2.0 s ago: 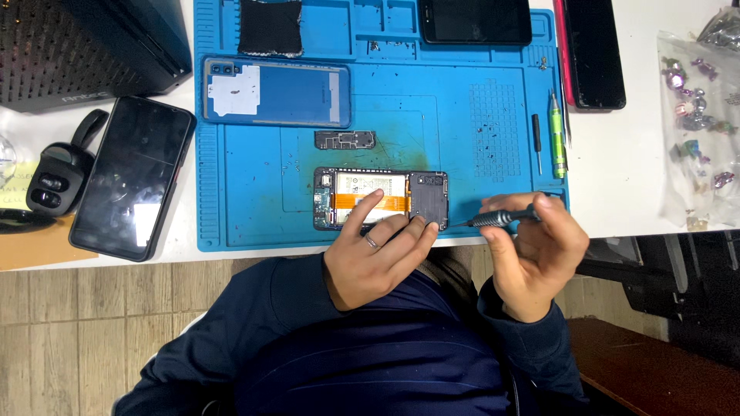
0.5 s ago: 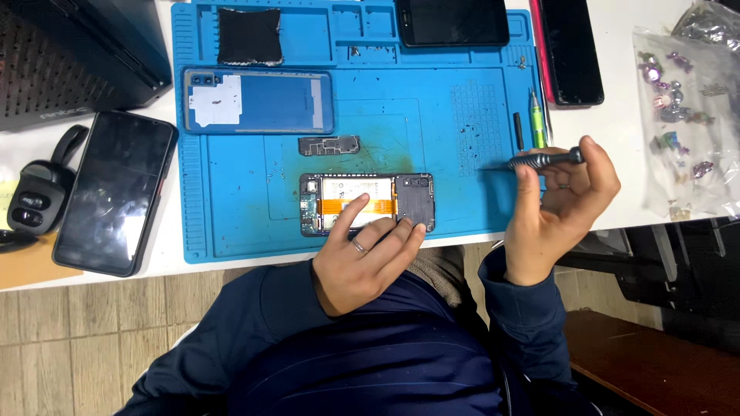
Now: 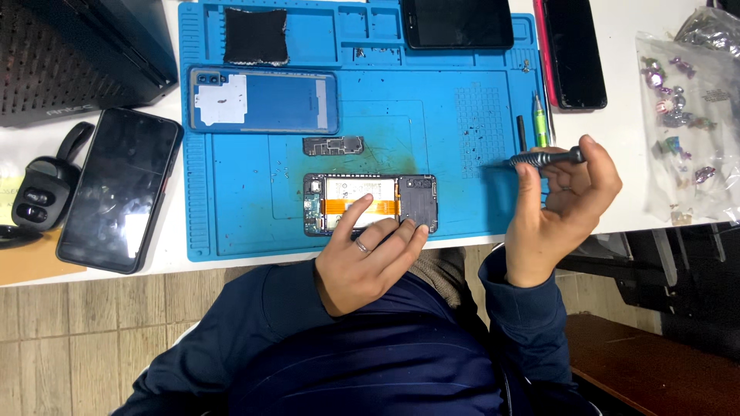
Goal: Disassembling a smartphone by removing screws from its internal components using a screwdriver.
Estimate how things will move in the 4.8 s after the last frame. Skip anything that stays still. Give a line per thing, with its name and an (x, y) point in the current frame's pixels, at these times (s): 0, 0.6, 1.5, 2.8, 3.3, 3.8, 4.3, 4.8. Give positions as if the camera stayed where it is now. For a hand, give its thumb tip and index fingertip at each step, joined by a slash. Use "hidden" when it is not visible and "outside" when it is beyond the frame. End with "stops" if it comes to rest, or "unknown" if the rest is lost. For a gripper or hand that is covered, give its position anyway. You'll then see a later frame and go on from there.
dark gray precision screwdriver: (535, 158) (482, 93) (448, 76) (500, 207) (494, 207) (496, 210) (484, 225) (476, 224)
right hand: (527, 159)/(585, 144) (465, 101)/(510, 53) (440, 81)/(477, 36) (502, 208)/(552, 182) (496, 208)/(543, 183) (496, 212)/(545, 187) (477, 233)/(525, 212) (467, 228)/(511, 210)

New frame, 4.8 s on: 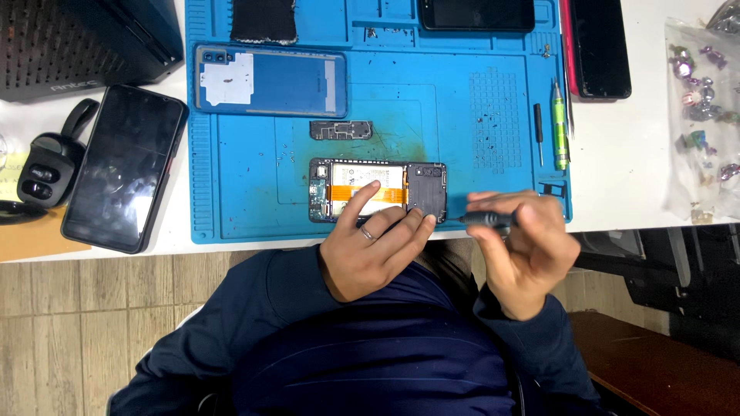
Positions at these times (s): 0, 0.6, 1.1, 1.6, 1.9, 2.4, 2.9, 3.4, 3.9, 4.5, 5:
dark gray precision screwdriver: (486, 218) (481, 219) (483, 214) (470, 218) (478, 205) (508, 204) (494, 207) stops
left hand: (421, 228)/(427, 225) (421, 232)/(427, 227) (423, 233)/(427, 226) (421, 238)/(426, 229) (420, 237)/(427, 228) (378, 231)/(370, 183) (376, 222)/(359, 171) (379, 223)/(358, 173) (408, 238)/(411, 222) (426, 241)/(439, 224) (425, 245)/(442, 222)
right hand: (476, 223)/(523, 205) (471, 226)/(515, 204) (461, 223)/(516, 196) (455, 229)/(493, 198) (459, 216)/(508, 168) (485, 212)/(561, 172) (473, 216)/(535, 187) (495, 216)/(528, 188) (497, 214)/(532, 186) (496, 212)/(531, 184) (492, 214)/(533, 178)

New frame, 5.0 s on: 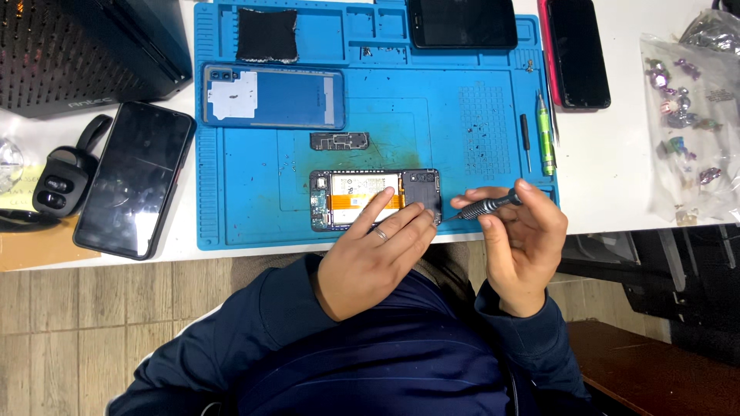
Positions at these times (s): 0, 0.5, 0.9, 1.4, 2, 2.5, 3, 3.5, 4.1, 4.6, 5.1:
dark gray precision screwdriver: (480, 208) (479, 209) (481, 207) (474, 206) (477, 215) (484, 215) (469, 219) (472, 212) (478, 217) (467, 218) (476, 212)
right hand: (483, 215)/(519, 180) (493, 214)/(517, 180) (468, 212)/(518, 183) (467, 220)/(508, 183) (464, 223)/(515, 199) (462, 218)/(528, 201) (458, 230)/(500, 203) (466, 223)/(506, 187) (460, 229)/(519, 199) (457, 229)/(496, 196) (459, 219)/(516, 187)

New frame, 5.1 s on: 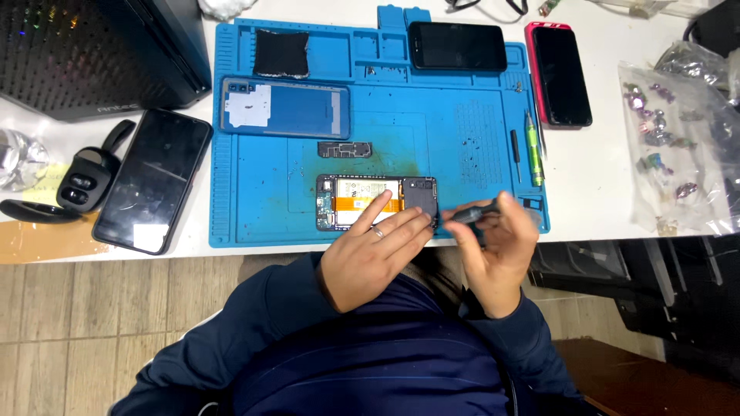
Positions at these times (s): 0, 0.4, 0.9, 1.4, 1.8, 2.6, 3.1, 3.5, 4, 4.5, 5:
dark gray precision screwdriver: (471, 214) (486, 205) (444, 203) (429, 215) (428, 213) (430, 212) (427, 211) (428, 214) (439, 202) (433, 211) (462, 194)
left hand: (417, 246)/(434, 228) (383, 237)/(397, 220) (390, 240)/(397, 224) stops
right hand: (455, 221)/(506, 190) (465, 216)/(536, 176) (438, 215)/(483, 171) (427, 225)/(445, 195) (421, 225)/(440, 197) (415, 223)/(457, 192) (423, 220)/(448, 189) (420, 226)/(455, 199) (422, 213)/(474, 175) (428, 224)/(460, 188) (454, 203)/(506, 164)

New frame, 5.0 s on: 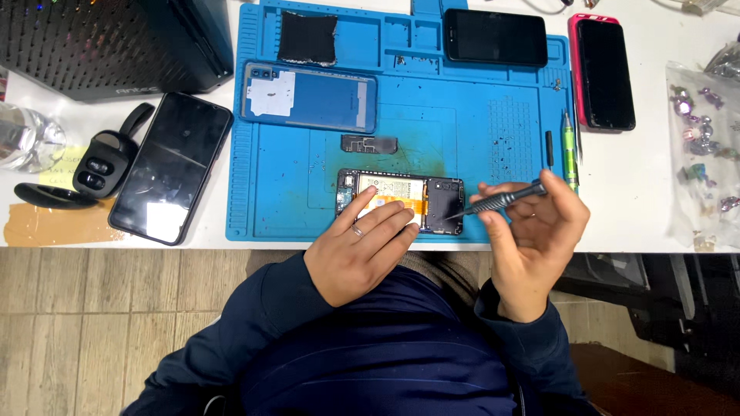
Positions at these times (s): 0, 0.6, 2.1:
dark gray precision screwdriver: (494, 201) (476, 195) (469, 204)
right hand: (483, 209)/(545, 172) (469, 204)/(525, 162) (471, 212)/(509, 174)

